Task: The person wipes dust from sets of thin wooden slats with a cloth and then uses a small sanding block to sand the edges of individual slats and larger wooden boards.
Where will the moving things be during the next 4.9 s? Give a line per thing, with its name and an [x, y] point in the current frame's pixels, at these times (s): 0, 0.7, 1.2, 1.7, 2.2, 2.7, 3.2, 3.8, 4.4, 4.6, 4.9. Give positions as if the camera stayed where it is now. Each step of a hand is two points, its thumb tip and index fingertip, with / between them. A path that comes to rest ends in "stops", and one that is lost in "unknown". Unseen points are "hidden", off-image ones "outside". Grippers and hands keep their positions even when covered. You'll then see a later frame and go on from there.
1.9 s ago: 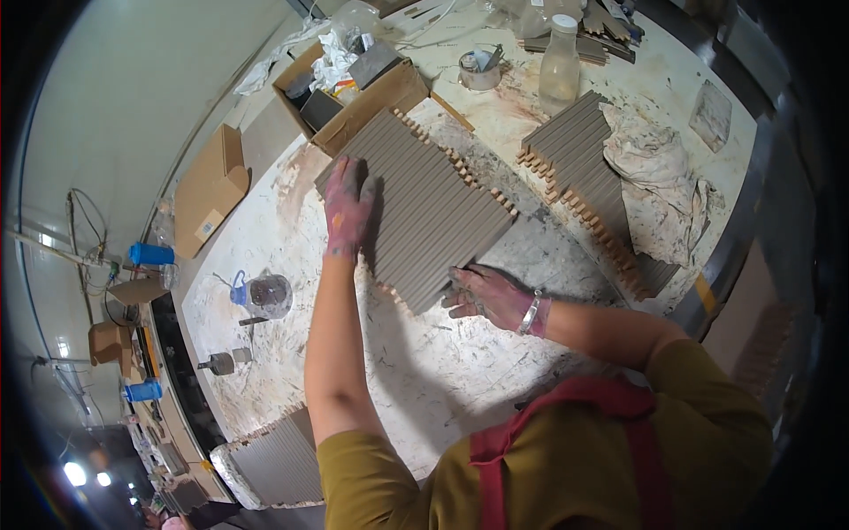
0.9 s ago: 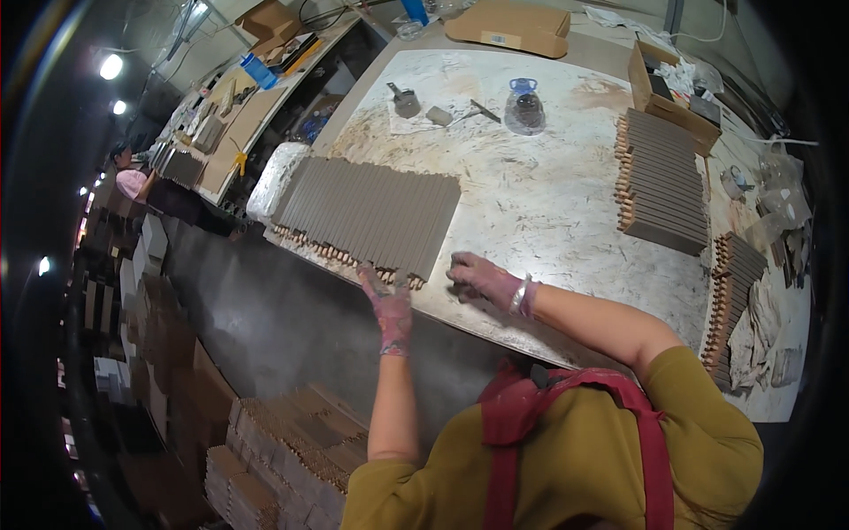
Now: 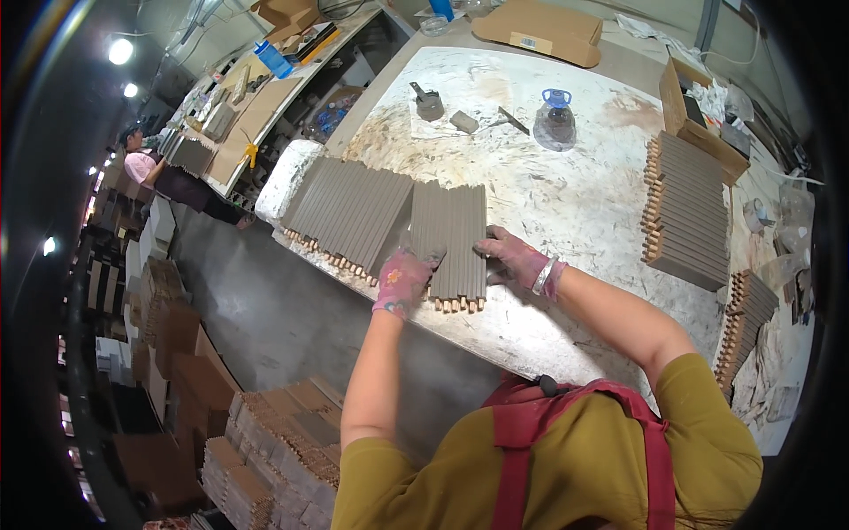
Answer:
bunch of grey wooden slats: [448, 244] [607, 341] [681, 306] [666, 307] [675, 308] stops
dirty white cloth: [764, 375] [764, 375] [764, 375] [764, 375] [764, 375] [769, 359] [767, 359] [793, 359] [752, 308] stops
grey wooden slat with dowels: hidden hidden hidden hidden hidden [664, 342] [650, 357] [619, 356] [608, 351] stops
left hand: [442, 257]/[409, 235] [582, 340]/[590, 283] [666, 291]/[689, 265] [643, 283]/[638, 242] [639, 334]/[655, 300] [623, 348]/[639, 319] [609, 370]/[626, 329] [565, 362]/[594, 320] [554, 360]/[574, 316] [564, 362]/[581, 321] [570, 361]/[587, 322]
right hand: [478, 243]/[477, 238] [622, 368]/[603, 361] [682, 348]/[661, 346] [675, 344]/[647, 344] [751, 378]/[760, 363] [776, 373]/[789, 370] [780, 377]/[792, 350] unknown

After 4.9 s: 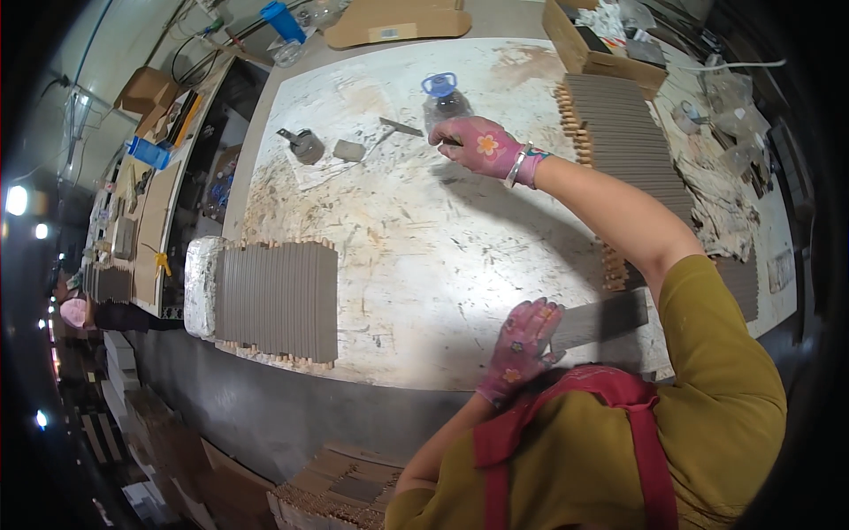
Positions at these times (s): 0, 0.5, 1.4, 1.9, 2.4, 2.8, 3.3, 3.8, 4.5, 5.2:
small grey sanding block: [349, 151] [345, 152] [438, 142] [686, 281] [654, 322] [640, 330] [620, 329] [553, 303] [677, 347] [639, 306]
grey wooden slat with dowels: [594, 321] [600, 321] [596, 320] [587, 321] [607, 329] [604, 330] [566, 332] [567, 330] [588, 320] [591, 325]
left hand: [559, 350]/[559, 308] [561, 335]/[570, 316] [559, 345]/[560, 307] [538, 348]/[546, 307] [577, 351]/[599, 322] [577, 350]/[600, 323] [603, 371]/[621, 343] [607, 378]/[617, 336] [552, 338]/[556, 313] [552, 353]/[569, 312]
right hand: [444, 153]/[438, 147] [364, 157]/[364, 142] [465, 138]/[431, 145] [684, 300]/[680, 265] [651, 331]/[659, 305] [636, 345]/[644, 320] [621, 348]/[624, 316] [566, 310]/[548, 296] [676, 357]/[681, 336] [635, 314]/[641, 295]

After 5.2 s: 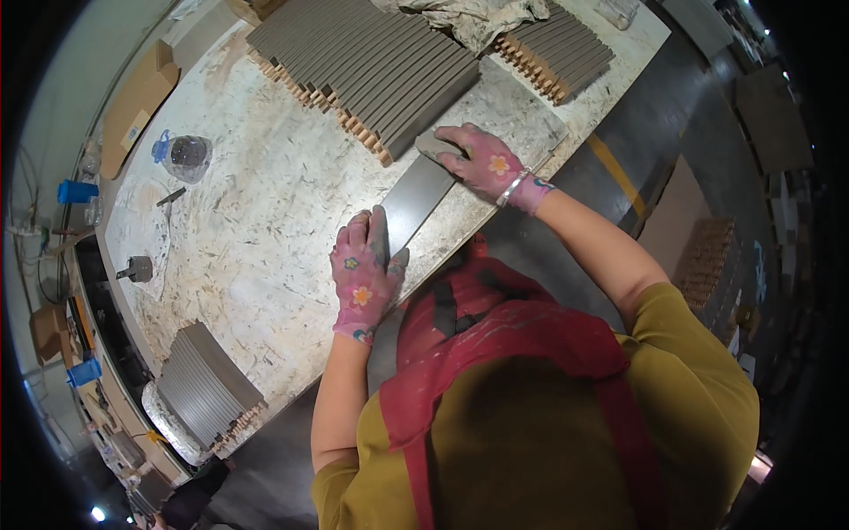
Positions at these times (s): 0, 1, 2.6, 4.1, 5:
small grey sanding block: [436, 147] [408, 273] [482, 214] [494, 169] [518, 121]
grey wooden slat with dowels: [411, 203] [410, 211] [406, 221] [402, 237] [428, 230]
grey wooden slat with dowels: hidden hidden hidden [435, 114] [424, 134]
left hand: [399, 256]/[375, 212] [386, 221]/[390, 191] [390, 244]/[417, 223] [385, 287]/[379, 240] [381, 173]/[373, 160]
right hand: [442, 157]/[440, 135] [435, 269]/[407, 267] [484, 255]/[475, 210] [500, 183]/[500, 157] [536, 125]/[521, 118]

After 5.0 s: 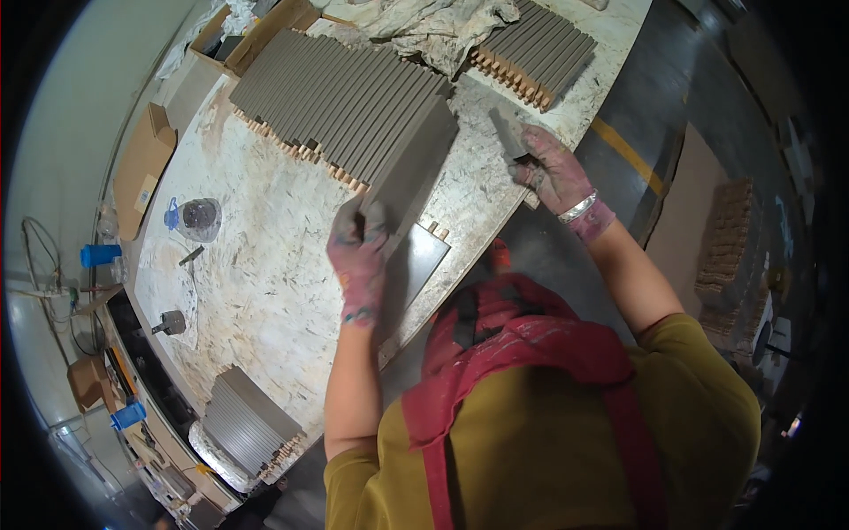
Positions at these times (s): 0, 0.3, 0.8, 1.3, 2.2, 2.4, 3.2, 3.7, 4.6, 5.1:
small grey sanding block: [508, 135] [505, 157] [486, 172] [452, 195] [430, 197] [429, 201] [430, 199] [427, 206] [357, 326] [354, 232]
grey wooden slat with dowels: [413, 170] [415, 222] [405, 247] [402, 267] [410, 257] [408, 262] [404, 269] [405, 260] [396, 278] [401, 276]
left hand: [377, 214]/[369, 201] [371, 281]/[360, 264] [410, 288]/[378, 249] [425, 275]/[423, 243] [415, 251]/[395, 212] [416, 250]/[397, 215] [398, 232]/[394, 214] [422, 284]/[385, 243] [451, 269]/[431, 236] [427, 293]/[394, 262]
right hand: [525, 138]/[512, 130] [522, 159]/[511, 147] [494, 177]/[490, 152] [464, 201]/[455, 181] [442, 199]/[434, 189] [441, 200]/[432, 192] [442, 203]/[432, 192] [438, 212]/[430, 191] [388, 318]/[358, 313] [364, 241]/[349, 218]

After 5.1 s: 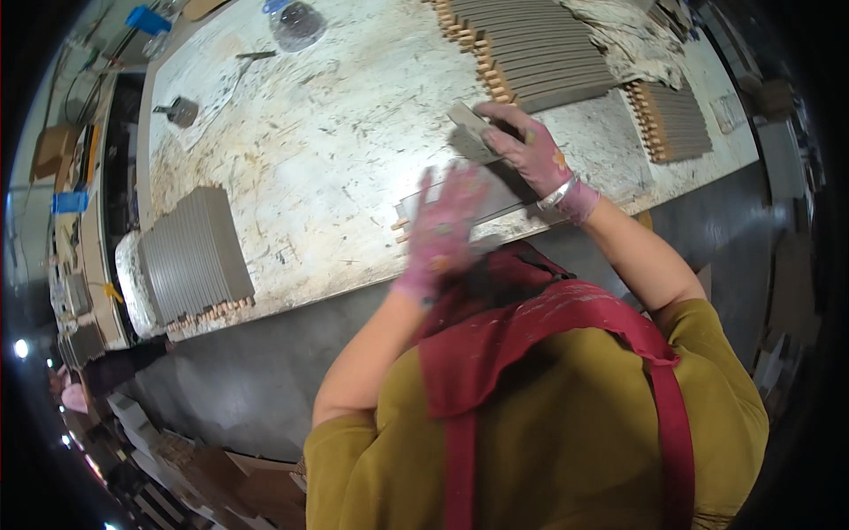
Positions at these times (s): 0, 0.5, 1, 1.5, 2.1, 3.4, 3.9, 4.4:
small grey sanding block: [472, 129] [529, 142] [538, 136] [580, 155] [424, 244] [571, 186] [551, 237] [397, 243]
left hand: [486, 230]/[480, 182] [439, 221]/[428, 183] [410, 210]/[422, 176] [509, 201]/[512, 155] [467, 186]/[480, 162] [453, 249]/[459, 192] [464, 241]/[468, 185] [505, 236]/[508, 202]
right hand: [480, 142]/[473, 115] [544, 149]/[532, 134] [559, 144]/[543, 131] [595, 164]/[585, 148] [456, 254]/[431, 243] [567, 200]/[575, 174] [557, 251]/[561, 217] [422, 241]/[397, 229]

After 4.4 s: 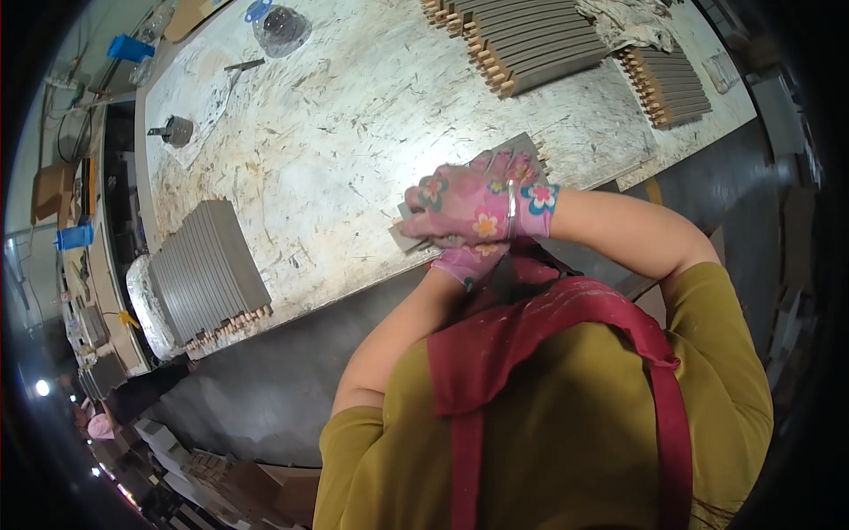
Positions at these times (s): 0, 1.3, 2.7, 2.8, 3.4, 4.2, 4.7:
small grey sanding block: [411, 233] [564, 122] [555, 142] [554, 143] [561, 149] [595, 63] [607, 64]
grey wooden slat with dowels: [504, 195] [504, 195] [504, 195] [504, 195] [479, 197] [490, 204] [490, 204]
grey wooden slat with dowels: [471, 185] [486, 165] [380, 96] [378, 80] [470, 184] [484, 193] [484, 193]
grey wooden slat with dowels: hidden hidden hidden hidden [557, 75] [553, 82] [533, 80]
left hand: [518, 216]/[517, 182] [467, 205]/[447, 145] [367, 132]/[348, 92] [369, 127]/[349, 81] [445, 218]/[437, 157] [498, 110]/[519, 81] [462, 84]/[456, 74]
right hand: [436, 228]/[410, 219] [577, 129]/[568, 115] [571, 150]/[555, 135] [571, 151]/[555, 136] [579, 156]/[562, 142] [615, 67]/[596, 60] [631, 75]/[605, 58]

